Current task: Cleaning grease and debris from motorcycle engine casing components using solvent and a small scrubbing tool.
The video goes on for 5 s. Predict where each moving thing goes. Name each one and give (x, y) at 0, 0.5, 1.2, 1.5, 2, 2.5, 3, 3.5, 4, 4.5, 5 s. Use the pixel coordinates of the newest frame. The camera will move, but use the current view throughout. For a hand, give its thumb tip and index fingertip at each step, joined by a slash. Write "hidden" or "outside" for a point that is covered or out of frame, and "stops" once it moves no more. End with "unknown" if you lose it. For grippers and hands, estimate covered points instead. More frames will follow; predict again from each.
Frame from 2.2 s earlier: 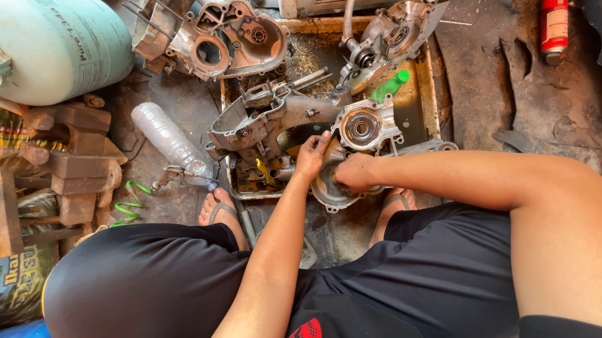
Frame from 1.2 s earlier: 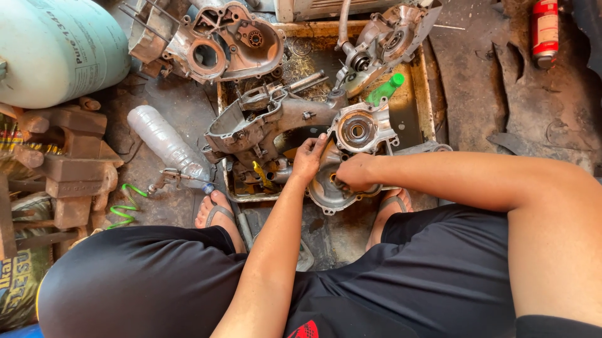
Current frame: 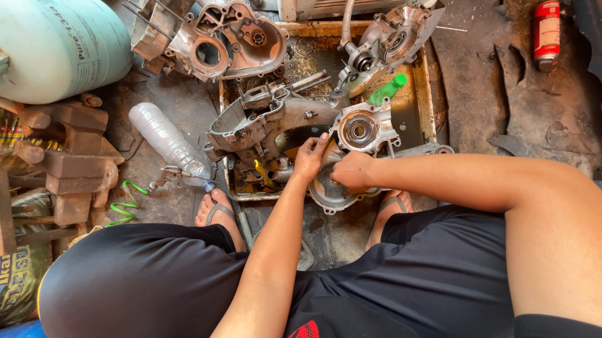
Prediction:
small dark scrubbing pad: (334, 182) (339, 181) (337, 182) (330, 175) (333, 175) (334, 164) (333, 170) (333, 172) (336, 183) stops
right hand: (346, 186)/(347, 181) (351, 187)/(352, 181) (345, 191)/(350, 186) (325, 182)/(326, 179) (330, 179)/(335, 177) (325, 173)/(336, 180) (323, 178)/(329, 177) (327, 178)/(327, 175) (330, 192)/(336, 190) (336, 183)/(340, 182) (340, 188)/(347, 184)

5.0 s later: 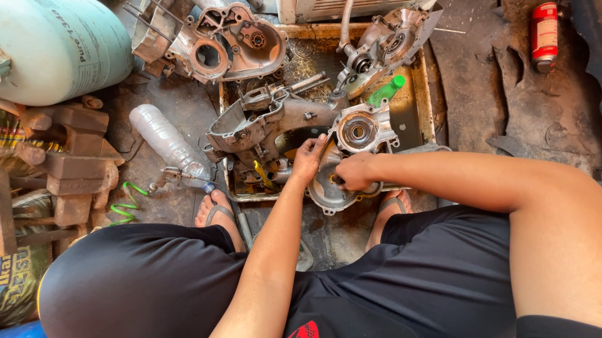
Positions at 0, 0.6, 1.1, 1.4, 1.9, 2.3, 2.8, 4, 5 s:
small dark scrubbing pad: (338, 180) (336, 182) (330, 186) (326, 185) (326, 162) (336, 177) hidden hidden hidden
right hand: (339, 188)/(345, 185) (337, 191)/(345, 186) (326, 193)/(333, 190) (322, 191)/(328, 186) (319, 168)/(322, 165) (336, 179)/(340, 177) (338, 181)/(341, 175) (341, 185)/(344, 176) (344, 193)/(348, 185)

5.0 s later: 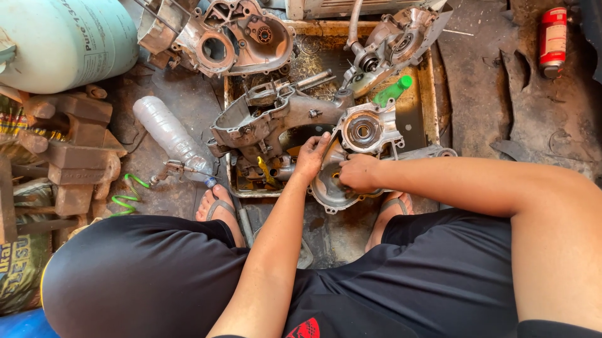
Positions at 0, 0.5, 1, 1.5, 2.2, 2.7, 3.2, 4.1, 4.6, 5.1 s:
small dark scrubbing pad: hidden hidden hidden hidden hidden (339, 174) (330, 162) (342, 173) (342, 181) (344, 181)
right hand: (348, 191)/(352, 184) (342, 191)/(346, 186) (343, 189)/(345, 185) (343, 187)/(342, 182) (348, 184)/(345, 181) (334, 181)/(340, 179) (321, 167)/(322, 163) (335, 182)/(342, 184) (343, 188)/(349, 184) (347, 188)/(351, 185)

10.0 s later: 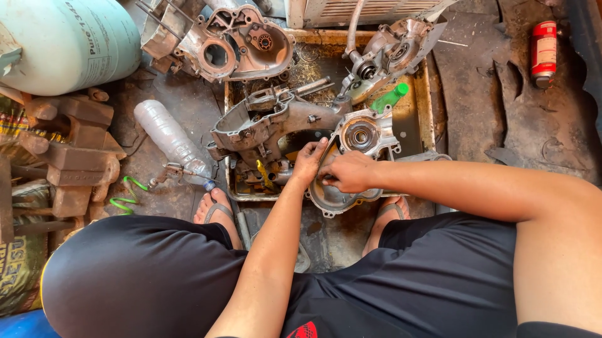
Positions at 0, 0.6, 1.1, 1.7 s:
small dark scrubbing pad: (329, 177) (329, 178) (339, 183) (342, 183)
right hand: (323, 184)/(324, 181) (320, 187)/(321, 185) (339, 187)/(348, 182) (344, 192)/(354, 183)

